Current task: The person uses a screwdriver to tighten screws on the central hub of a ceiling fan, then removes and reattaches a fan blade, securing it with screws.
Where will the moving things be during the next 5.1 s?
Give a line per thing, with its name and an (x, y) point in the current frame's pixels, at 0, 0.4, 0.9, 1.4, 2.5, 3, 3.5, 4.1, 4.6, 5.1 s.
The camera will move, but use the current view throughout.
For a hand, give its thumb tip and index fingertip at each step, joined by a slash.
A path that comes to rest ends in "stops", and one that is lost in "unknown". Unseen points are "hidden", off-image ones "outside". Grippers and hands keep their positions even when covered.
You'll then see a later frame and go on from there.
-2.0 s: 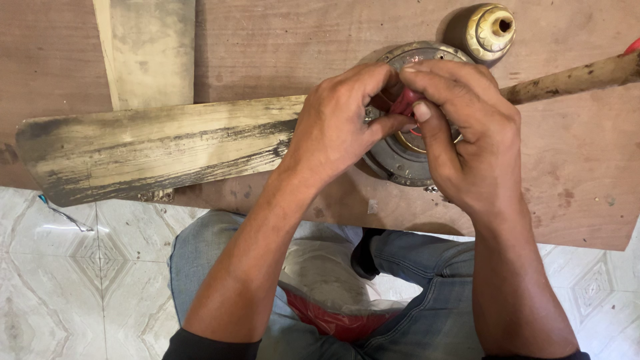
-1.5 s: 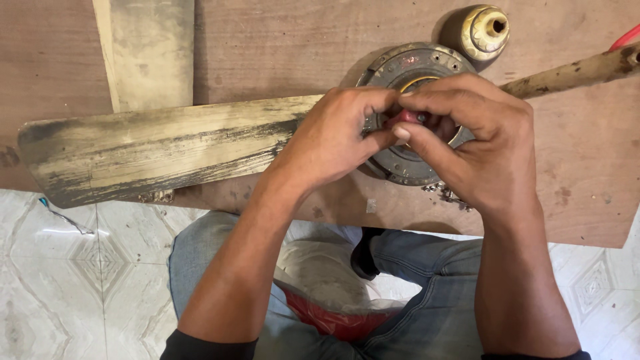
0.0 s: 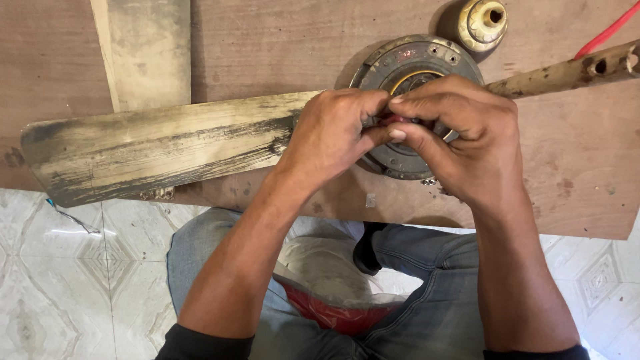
red-handled screwdriver: (392, 120) (389, 120) (384, 124) (406, 104) (399, 106) (401, 116) (399, 105) (406, 104) (405, 111) (410, 106)
left hand: (407, 135)/(391, 117) (408, 134)/(388, 113) (403, 133)/(375, 111) (399, 125)/(398, 88) (395, 124)/(401, 95) (401, 132)/(412, 105) (389, 120)/(397, 94) (386, 122)/(400, 94) (392, 131)/(404, 95) (397, 127)/(405, 89)
right hand: (391, 128)/(397, 107) (395, 128)/(396, 107) (394, 129)/(387, 107) (397, 109)/(409, 75) (398, 116)/(409, 85) (408, 124)/(410, 97) (405, 112)/(412, 82) (404, 112)/(422, 78) (400, 116)/(414, 86) (400, 112)/(420, 85)

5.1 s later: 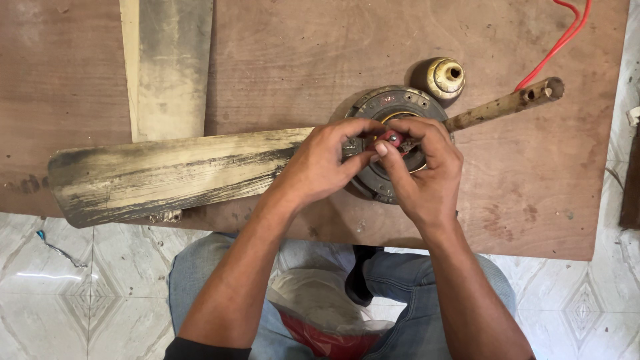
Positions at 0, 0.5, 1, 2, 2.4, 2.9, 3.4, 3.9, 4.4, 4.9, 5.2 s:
left hand: (378, 156)/(383, 128) (379, 154)/(382, 132) (382, 158)/(386, 136) (382, 161)/(383, 136) (383, 162)/(386, 134) (379, 161)/(391, 138) (381, 159)/(392, 132) (386, 160)/(387, 133) (387, 158)/(391, 138) (384, 161)/(394, 140) (386, 165)/(388, 141)

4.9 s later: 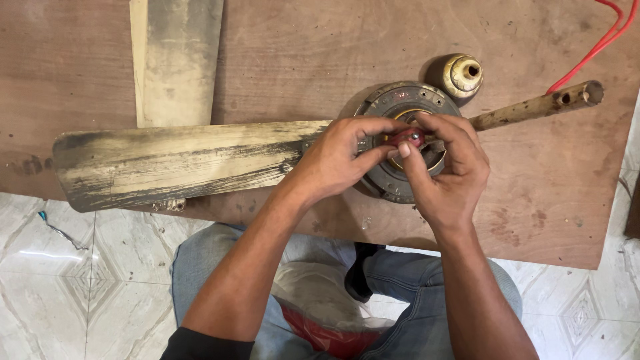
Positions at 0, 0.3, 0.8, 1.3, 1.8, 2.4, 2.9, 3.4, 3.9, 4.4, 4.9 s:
red-handled screwdriver: (406, 138) (403, 141) (406, 142) (404, 144) (403, 142) (401, 143) (406, 136) (414, 141) (433, 151) (441, 158) (449, 152)
left hand: (397, 155)/(409, 134) (400, 159)/(402, 134) (396, 158)/(406, 136) (398, 158)/(402, 139) (399, 156)/(398, 134) (404, 156)/(398, 136) (398, 147)/(405, 126) (406, 146)/(413, 114) (393, 169)/(386, 123) (293, 281)/(264, 275) (300, 161)/(300, 163)
right hand: (405, 143)/(419, 118) (401, 148)/(412, 125) (404, 148)/(411, 124) (401, 149)/(410, 125) (406, 148)/(410, 122) (398, 148)/(409, 127) (402, 143)/(412, 119) (408, 151)/(425, 121) (424, 157)/(444, 129) (439, 158)/(455, 134) (439, 156)/(455, 131)

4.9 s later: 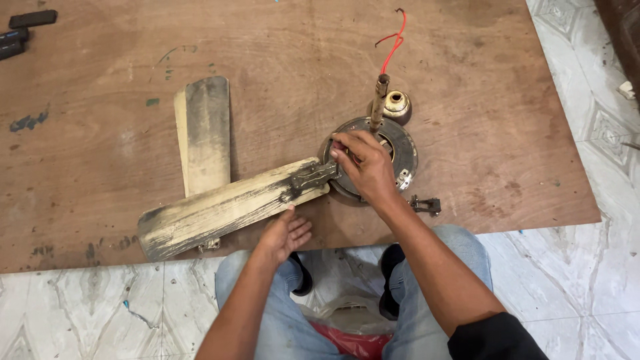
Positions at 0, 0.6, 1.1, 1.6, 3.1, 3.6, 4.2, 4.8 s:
cream fan blade with black streaks: (235, 207) (226, 210) (217, 215) (222, 211) stops
left hand: (290, 206)/(296, 213) (260, 208)/(272, 198) (263, 209)/(275, 199) (265, 207)/(277, 197) stops

